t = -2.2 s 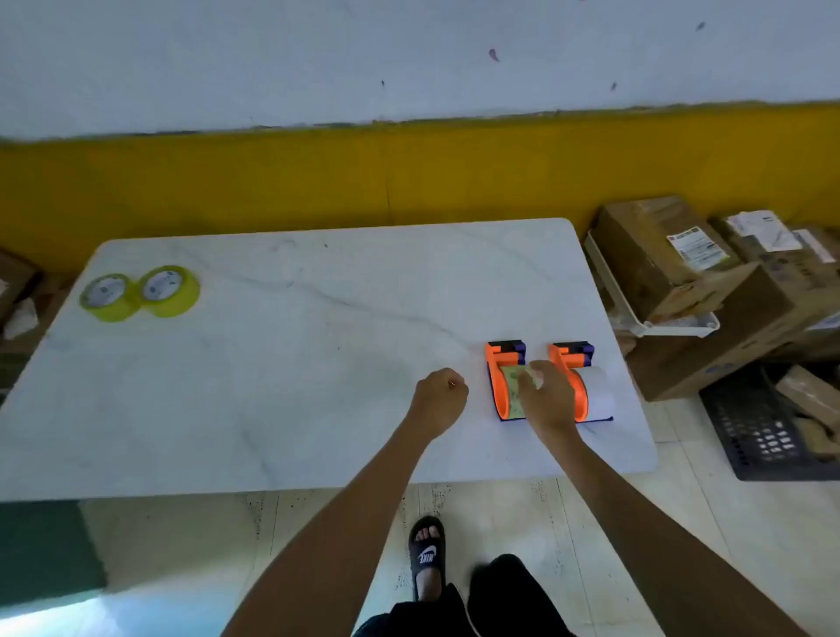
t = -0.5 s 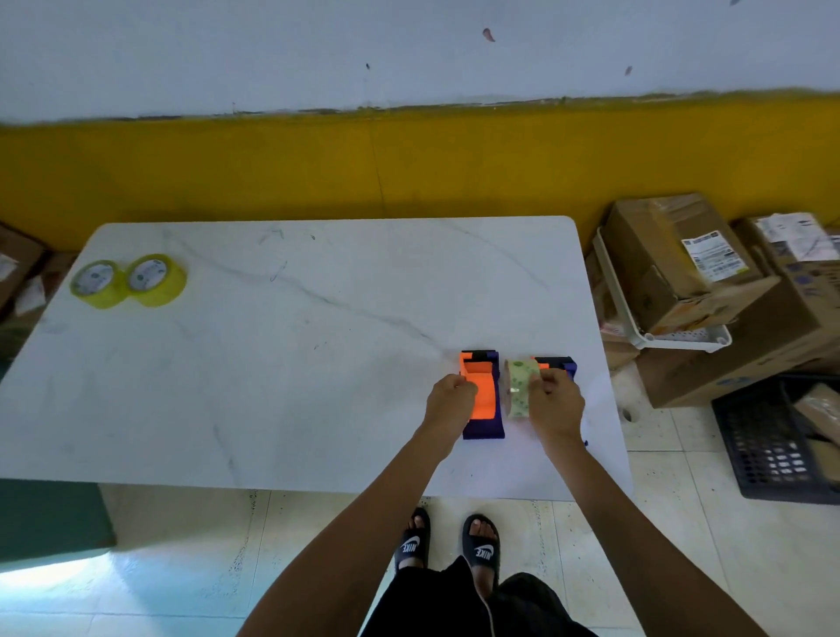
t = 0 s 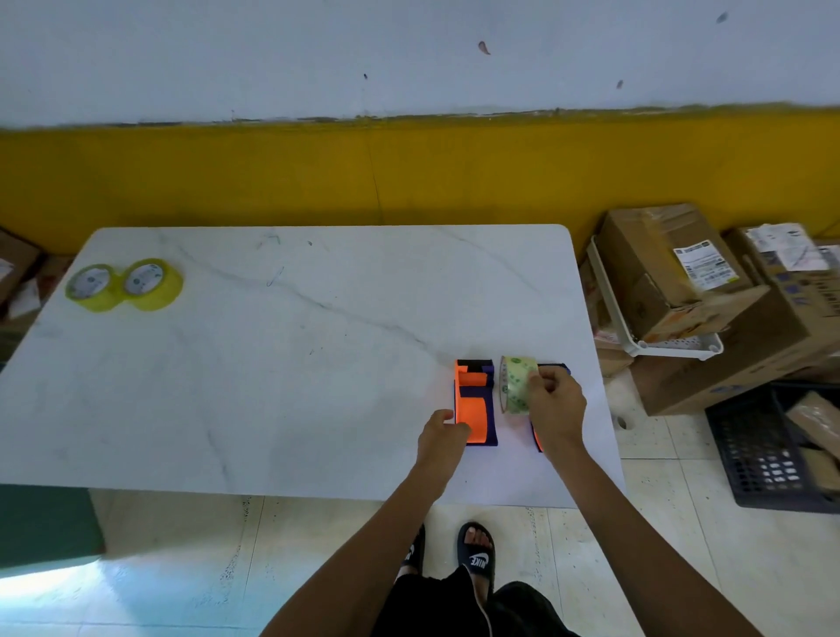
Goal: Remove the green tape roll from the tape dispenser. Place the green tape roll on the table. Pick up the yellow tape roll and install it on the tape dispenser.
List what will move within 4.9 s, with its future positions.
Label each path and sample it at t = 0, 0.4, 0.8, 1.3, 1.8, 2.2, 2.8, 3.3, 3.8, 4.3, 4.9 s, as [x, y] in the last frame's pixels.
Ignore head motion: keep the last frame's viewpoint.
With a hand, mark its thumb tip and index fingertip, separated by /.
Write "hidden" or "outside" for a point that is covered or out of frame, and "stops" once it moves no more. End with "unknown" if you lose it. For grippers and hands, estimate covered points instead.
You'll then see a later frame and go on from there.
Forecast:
green patterned tape roll: [517, 384] [492, 359] [355, 333] [60, 317] [42, 259] [104, 229] [176, 258] [198, 266] [208, 278] stops
yellow tape roll: [151, 284] [151, 284] [151, 284] [151, 284] [151, 284] [151, 284] [151, 284] [151, 284] [151, 284] [151, 265] [183, 194]
left hand: [462, 428]/[455, 411] [453, 364]/[464, 364] [348, 342]/[350, 358] [24, 326]/[21, 357] [1, 257]/outside [73, 221]/[64, 235] [162, 255]/[156, 256] [198, 270]/[188, 279] [152, 275]/[157, 275] [135, 258]/[137, 263] [144, 172]/[138, 192]
right hand: [537, 375]/[530, 377] [510, 351]/[506, 354] [370, 322]/[366, 326] [63, 302]/[61, 310] [31, 240]/[32, 246] [98, 212]/[96, 218] [171, 245]/[165, 247] [218, 270]/[211, 278] [223, 265]/[226, 275] [200, 252]/[201, 263] [162, 171]/[157, 205]

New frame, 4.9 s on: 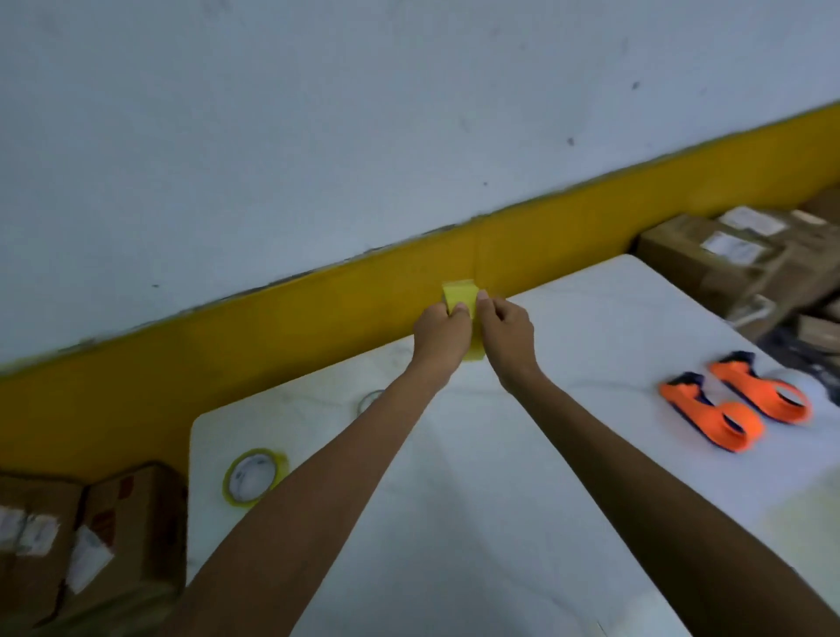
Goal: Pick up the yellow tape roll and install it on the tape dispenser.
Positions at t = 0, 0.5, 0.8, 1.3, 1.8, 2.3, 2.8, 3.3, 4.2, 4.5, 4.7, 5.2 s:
yellow tape roll: [463, 315] [617, 376] [698, 392] [748, 374] [756, 354] [770, 365] [776, 385] [764, 404] [768, 394] [743, 390] [738, 389] [725, 388]
orange and blue tape dispenser: [710, 412] [710, 412] [710, 412] [710, 412] [710, 412] [738, 397] [751, 395] [742, 387] [719, 388] [715, 387] [706, 386] [703, 380]
left hand: [458, 302]/[465, 322] [624, 347]/[608, 360] [711, 368]/[705, 381] [740, 362]/[739, 362] [751, 342]/[747, 348] [723, 384]/[710, 394] [741, 387]/[737, 399] [755, 392]/[745, 400] [731, 382]/[755, 408] [769, 387]/[736, 408] [764, 397]/[733, 405] [752, 387]/[708, 403]
right hand: [484, 294]/[480, 328] [632, 346]/[621, 376] [703, 359]/[693, 388] [748, 343]/[753, 369] [746, 332]/[762, 347] [766, 347]/[788, 369] [763, 370]/[803, 377] [750, 391]/[778, 400] [698, 383]/[722, 380] [694, 380]/[713, 374] [686, 373]/[701, 373] [674, 369]/[692, 361]

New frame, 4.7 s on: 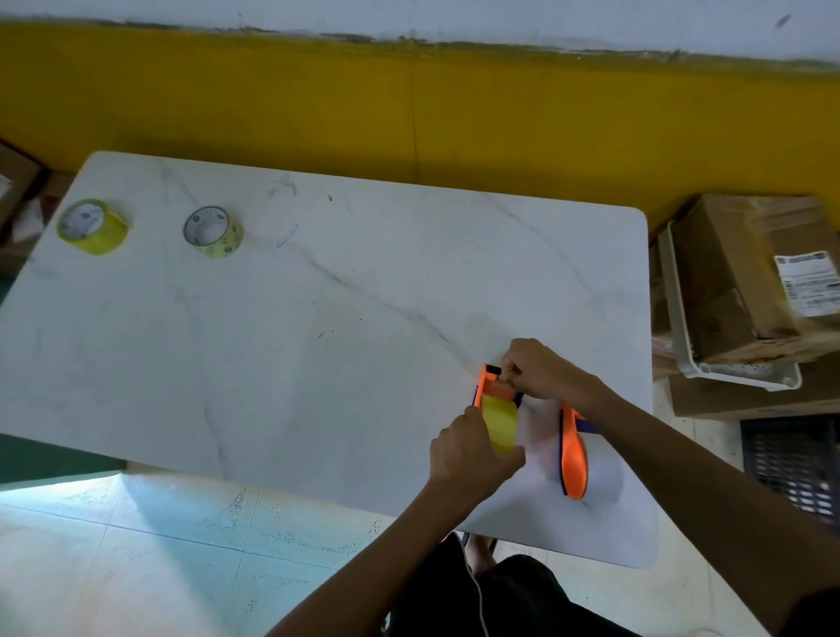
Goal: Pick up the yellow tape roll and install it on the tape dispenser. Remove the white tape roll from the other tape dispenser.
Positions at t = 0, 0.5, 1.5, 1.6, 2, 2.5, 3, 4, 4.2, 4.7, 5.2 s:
yellow tape roll: [497, 423] [490, 412] [462, 425] [464, 419] [465, 379] [487, 364] [502, 425] [508, 458] stops
orange and blue tape dispenser: [493, 401] [491, 392] [483, 391] [487, 380] [499, 335] [502, 332] [503, 407] [510, 430] stops
orange and blue tape dispenser: [577, 450] [577, 450] [577, 450] [577, 450] [577, 450] [577, 450] [577, 450] [577, 450] [577, 450] [577, 450] [607, 455]
left hand: [519, 450]/[482, 434] [517, 433]/[470, 415] [471, 450]/[447, 422] [475, 443]/[449, 413] [483, 406]/[455, 381] [514, 351]/[479, 368] [531, 393]/[500, 413] [541, 324]/[501, 317] [583, 255]/[553, 252] [653, 281]/[615, 269] [613, 419]/[600, 423]
right hand: [516, 378]/[527, 388] [504, 366]/[514, 369] [531, 326]/[539, 336] [524, 327]/[527, 340] [485, 333]/[466, 326] [531, 348]/[495, 346] [520, 418]/[483, 416] [595, 329]/[566, 360] [667, 261]/[626, 272] [710, 291]/[666, 302] [642, 414]/[623, 426]

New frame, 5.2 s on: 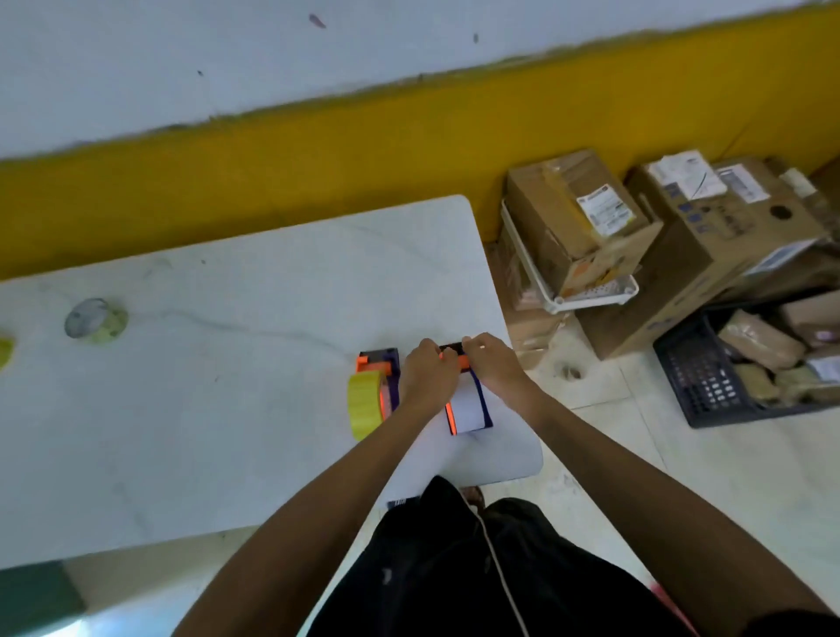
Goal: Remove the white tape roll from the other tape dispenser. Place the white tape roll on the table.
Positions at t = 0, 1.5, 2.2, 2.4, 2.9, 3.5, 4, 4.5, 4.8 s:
white tape roll: [467, 403] [501, 369] [442, 320] [357, 324] [103, 441] outside outside outside outside
orange and blue tape dispenser: [463, 385] [459, 384] [445, 392] stops
left hand: [445, 349]/[443, 359] [430, 353]/[439, 354] [400, 309]/[414, 322] [329, 317]/[342, 332] [45, 466]/[60, 481] outside outside outside outside
right hand: [467, 338]/[465, 356] [507, 341]/[506, 334] [442, 291]/[448, 284] [350, 291]/[354, 285] [74, 426]/[60, 415] outside outside outside outside

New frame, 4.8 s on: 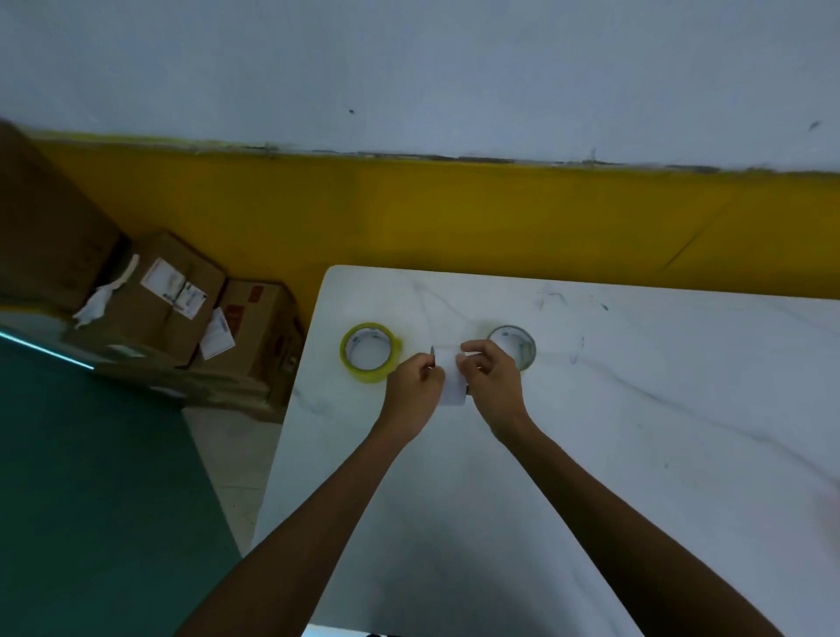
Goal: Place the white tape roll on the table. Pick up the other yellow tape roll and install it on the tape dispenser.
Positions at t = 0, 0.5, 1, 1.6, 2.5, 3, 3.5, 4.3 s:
yellow tape roll: [370, 352] [370, 352] [370, 352] [369, 350] [492, 326] [732, 488] outside outside
white tape roll: [450, 376] [429, 356] [436, 362] [427, 361] stops
left hand: [435, 373]/[441, 382] [436, 377]/[441, 377] [439, 374]/[437, 369] [370, 406]/[373, 388] [486, 320]/[489, 330] [747, 489]/[746, 508] outside outside
right hand: [463, 356]/[459, 350] [464, 366]/[458, 360] [471, 371]/[471, 370] [474, 375]/[469, 375] [503, 325]/[494, 332] [771, 501]/[754, 503] outside outside

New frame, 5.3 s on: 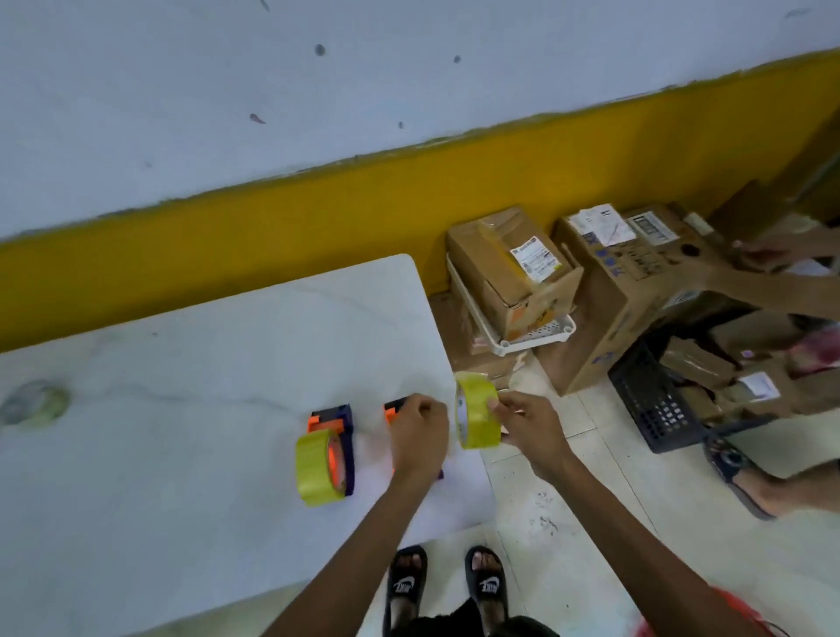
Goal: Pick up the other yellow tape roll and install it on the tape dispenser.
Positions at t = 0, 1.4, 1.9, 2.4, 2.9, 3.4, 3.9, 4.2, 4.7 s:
yellow tape roll: [478, 411] [409, 460] [410, 458] [407, 456] [405, 453] [390, 452] [389, 459] [388, 457] [388, 464]
orange and blue tape dispenser: [399, 420] [409, 436] [409, 438] [410, 440] [406, 436] [391, 430] [396, 435] [398, 439] [396, 448]
left hand: [431, 409]/[442, 417] [401, 462]/[406, 469] [397, 454]/[398, 479] [405, 450]/[394, 478] [424, 448]/[389, 463] [410, 457]/[377, 455] [416, 456]/[373, 456] [404, 480]/[367, 454] [404, 457]/[365, 459]
right hand: [489, 401]/[481, 407] [411, 451]/[415, 464] [406, 423]/[408, 433] [400, 417]/[417, 421] [401, 402]/[406, 403] [391, 401]/[390, 398] [405, 396]/[402, 395] [392, 365]/[401, 381] [402, 359]/[405, 365]

